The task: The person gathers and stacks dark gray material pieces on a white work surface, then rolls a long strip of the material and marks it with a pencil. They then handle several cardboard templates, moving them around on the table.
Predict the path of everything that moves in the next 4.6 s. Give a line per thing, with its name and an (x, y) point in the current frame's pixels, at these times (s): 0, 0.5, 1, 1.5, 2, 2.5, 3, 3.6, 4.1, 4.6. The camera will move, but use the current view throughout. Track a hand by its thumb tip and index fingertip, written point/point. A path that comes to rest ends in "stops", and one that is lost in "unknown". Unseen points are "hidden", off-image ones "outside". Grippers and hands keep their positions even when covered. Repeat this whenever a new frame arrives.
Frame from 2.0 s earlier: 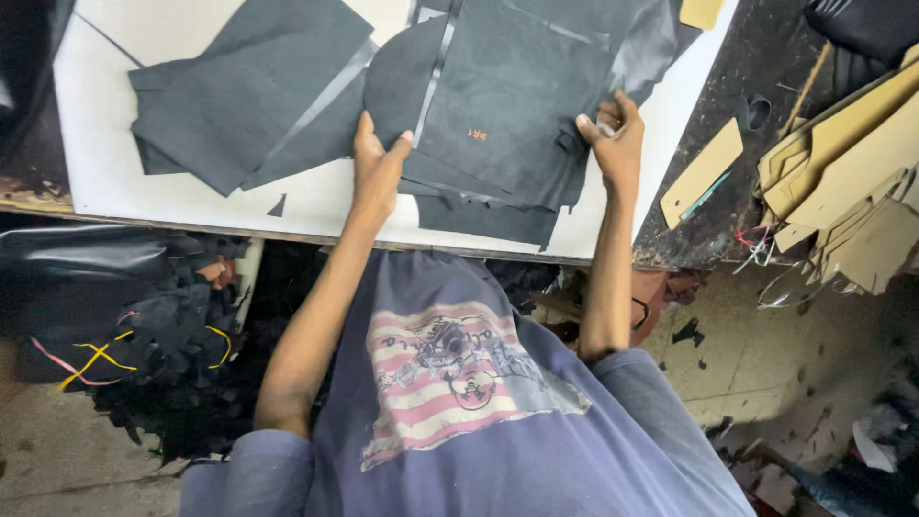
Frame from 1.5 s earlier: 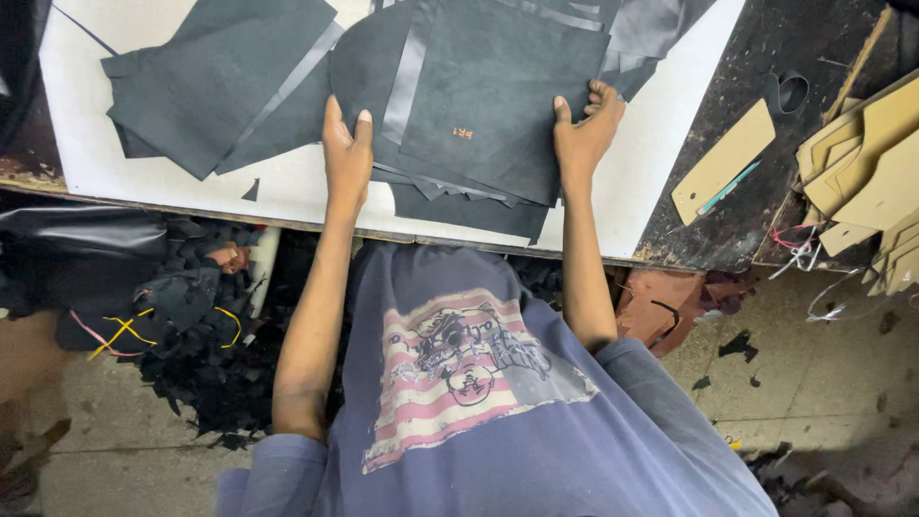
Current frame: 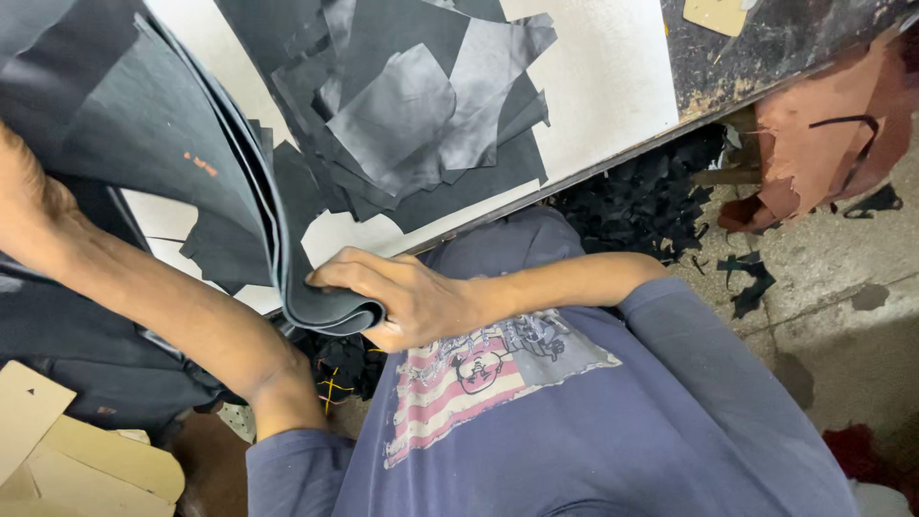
stack of large dark gray leather panels: (194, 158) (407, 104) (402, 105) (411, 128) (411, 128) (411, 128) (411, 128) (411, 128) (411, 128) (420, 158)
bunch of medium dark gray leather pieces: (244, 223) (244, 223) (244, 223) (249, 184) (180, 269) (422, 157) (416, 126) stops
pair of narrow gray leather pieces: hidden hidden hidden hidden (209, 237) (192, 282) (208, 228) (284, 242) (426, 193) (434, 233)
bunch of small shiny leather pieces: outside outside outside outside outside outside outside outside outside (524, 17)
left hand: (56, 61)/(42, 65) (326, 9)/outside (342, 137)/(306, 97) (239, 248)/(224, 263) (182, 316)/(179, 296) (272, 270)/(259, 255) (248, 217)/(229, 216) (283, 223)/(270, 213) (383, 214)/(366, 200) (420, 252)/(426, 248)
right hand: (354, 312)/(322, 271) (465, 176)/(487, 152) (449, 100)/(462, 37) (312, 214)/(282, 184) (206, 283)/(169, 252) (452, 142)/(494, 113) (411, 156)/(413, 108) (540, 0)/outside unknown

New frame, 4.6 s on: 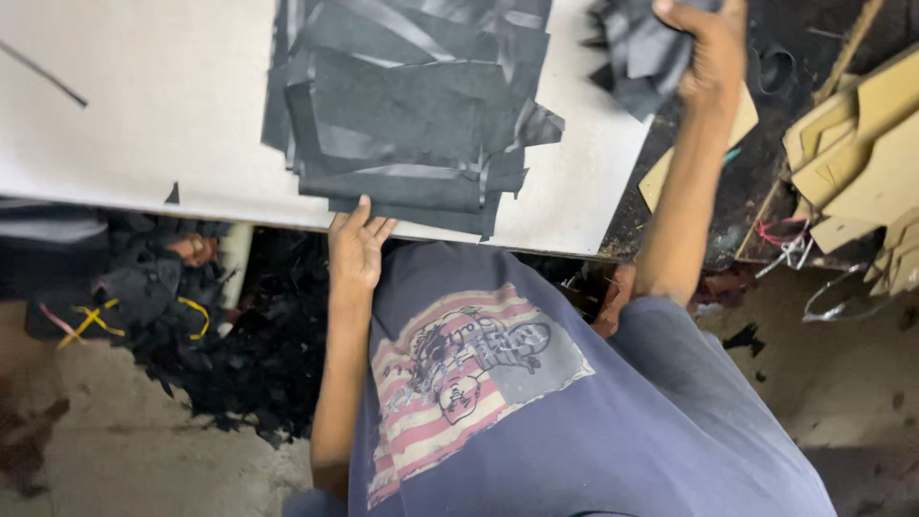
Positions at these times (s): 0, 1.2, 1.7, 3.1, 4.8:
stack of large dark gray leather panels: (409, 115) (400, 117) (410, 95) (440, 46) (446, 133)
bunch of small shiny leather pieces: (642, 55) (326, 140) (312, 84) hidden hidden
left hand: (361, 202)/(366, 202) (362, 184)/(387, 195) (401, 187)/(401, 128) unknown
right hand: (667, 10)/outside (398, 248)/(384, 152) (423, 153)/(401, 88) (389, 112)/(417, 51) (470, 200)/(453, 154)

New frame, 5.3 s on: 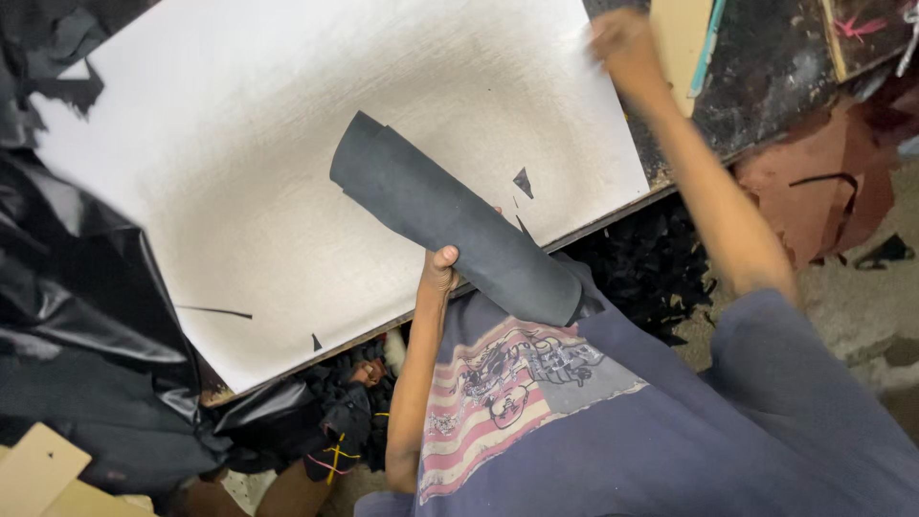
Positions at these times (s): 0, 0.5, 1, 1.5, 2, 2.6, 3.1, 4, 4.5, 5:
stack of large dark gray leather panels: (457, 223) (409, 263) (447, 259) (416, 279) (392, 298) (362, 294) (368, 283) (376, 239) (361, 247) (371, 239)
thin dark leather tie strip: (638, 26) (557, 97) (488, 159) (485, 162) (473, 200) (429, 222) (429, 223) (426, 169) (408, 175) (413, 170)
left hand: (490, 255)/(474, 209) (439, 282)/(420, 227) (481, 300)/(455, 244) (436, 310)/(427, 264) (422, 333)/(411, 278) (364, 301)/(389, 284) (359, 294)/(381, 265) (396, 241)/(394, 242) (377, 243)/(397, 248) (383, 246)/(373, 228)

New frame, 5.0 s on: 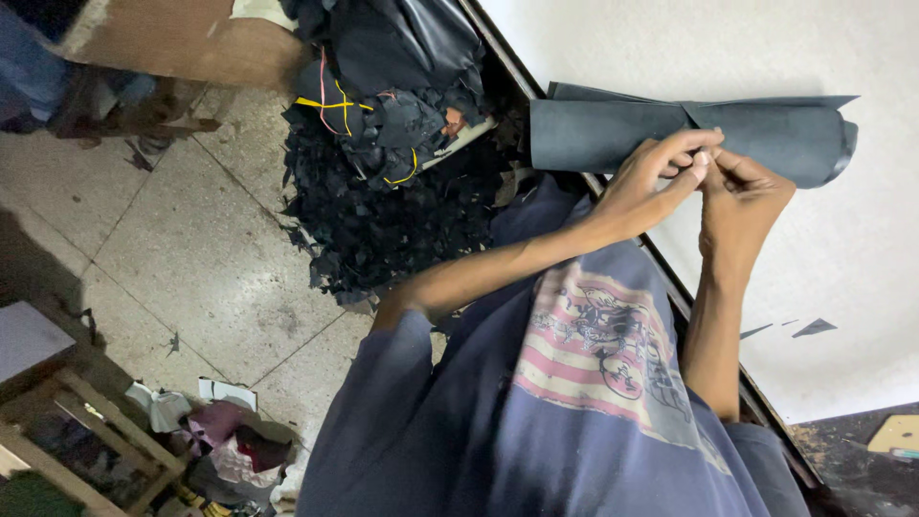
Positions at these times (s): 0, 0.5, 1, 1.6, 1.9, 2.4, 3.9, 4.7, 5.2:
stack of large dark gray leather panels: (689, 138) (655, 144) (690, 150) (679, 178) (695, 163) (700, 155) (701, 152) (683, 144) (676, 139)
thin dark leather tie strip: (689, 121) (660, 157) (665, 164) (668, 175) (681, 171) (683, 177) (679, 164) (664, 153) (656, 149)
left hand: (692, 160)/(706, 136) (657, 157)/(660, 155) (657, 165)/(651, 162) (668, 164)/(672, 163) (669, 176)/(682, 170) (687, 177)/(699, 171) (686, 197)/(713, 107) (675, 184)/(692, 102) (665, 181)/(680, 102)
right hand: (700, 153)/(699, 143) (658, 171)/(660, 168) (675, 181)/(676, 173) (660, 184)/(663, 176) (673, 185)/(677, 176) (681, 189)/(687, 185) (816, 503)/(757, 431) (826, 347)/(848, 352) (841, 314)/(838, 313)

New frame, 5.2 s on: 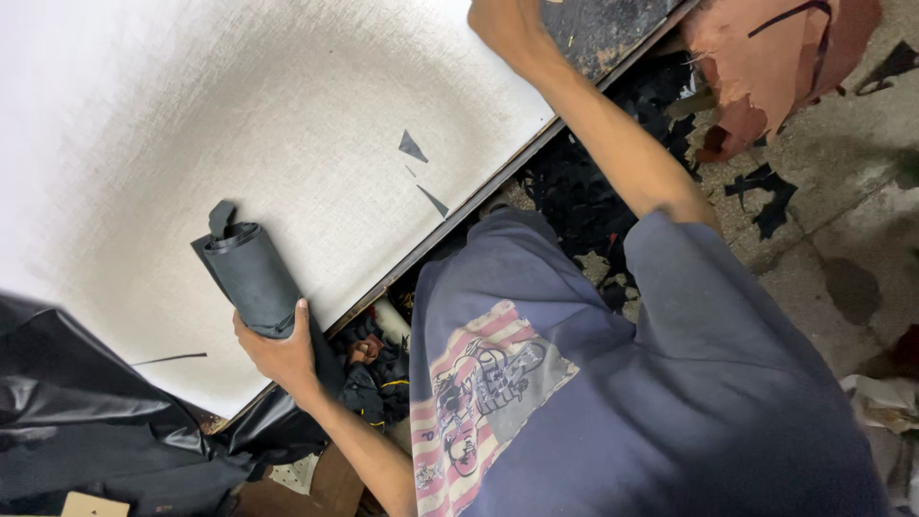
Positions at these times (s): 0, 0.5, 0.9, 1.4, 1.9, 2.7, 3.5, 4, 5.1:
stack of large dark gray leather panels: (269, 306) (272, 305) (265, 295) (256, 287) (258, 292) (233, 307) (240, 325) stops
thin dark leather tie strip: (276, 325) (276, 322) (270, 310) (267, 301) (263, 300) (226, 303) (242, 323) hidden hidden
yellow pen: hidden (603, 9) (552, 31) (391, 119) (264, 282) (280, 266) (215, 311) (209, 300) (213, 311)
left hand: (307, 303)/(238, 312) (307, 298)/(240, 305) (310, 298)/(211, 296) (291, 300)/(216, 289) (310, 320)/(228, 313) (244, 351)/(216, 358) (284, 310)/(194, 340) (289, 309)/(198, 338) (292, 306)/(198, 338)
right hand: (488, 2)/(485, 11) (578, 12)/(598, 2) (560, 43)/(554, 34) (381, 140)/(400, 150) (258, 297)/(264, 286) (268, 274)/(241, 221) (200, 324)/(217, 316) (213, 318)/(205, 315) (214, 324)/(208, 327)

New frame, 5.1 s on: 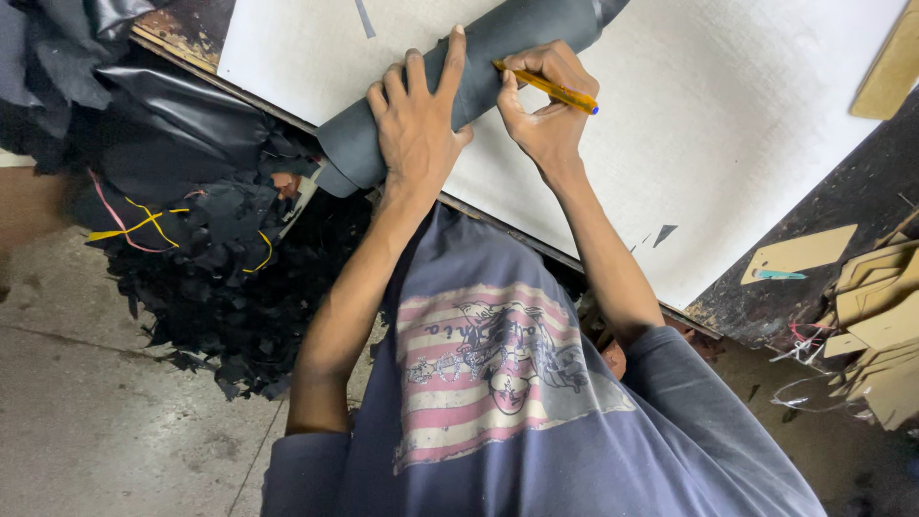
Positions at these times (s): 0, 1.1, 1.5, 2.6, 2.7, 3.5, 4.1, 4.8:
yellow pen: (547, 88) (571, 88) (573, 74) (600, 60) (588, 76) (560, 95) (557, 101) (568, 86)
left hand: (464, 126)/(455, 29) (464, 121)/(451, 22) (462, 121)/(448, 24) (462, 116)/(446, 14) (462, 116)/(445, 14) (462, 114)/(446, 28) (463, 108)/(440, 36) (464, 104)/(440, 36)
right hand: (507, 73)/(512, 70) (530, 65)/(534, 64) (528, 56)/(533, 56) (557, 45)/(561, 45) (545, 59)/(551, 60) (523, 75)/(530, 73) (524, 80)/(530, 78) (531, 66)/(537, 69)

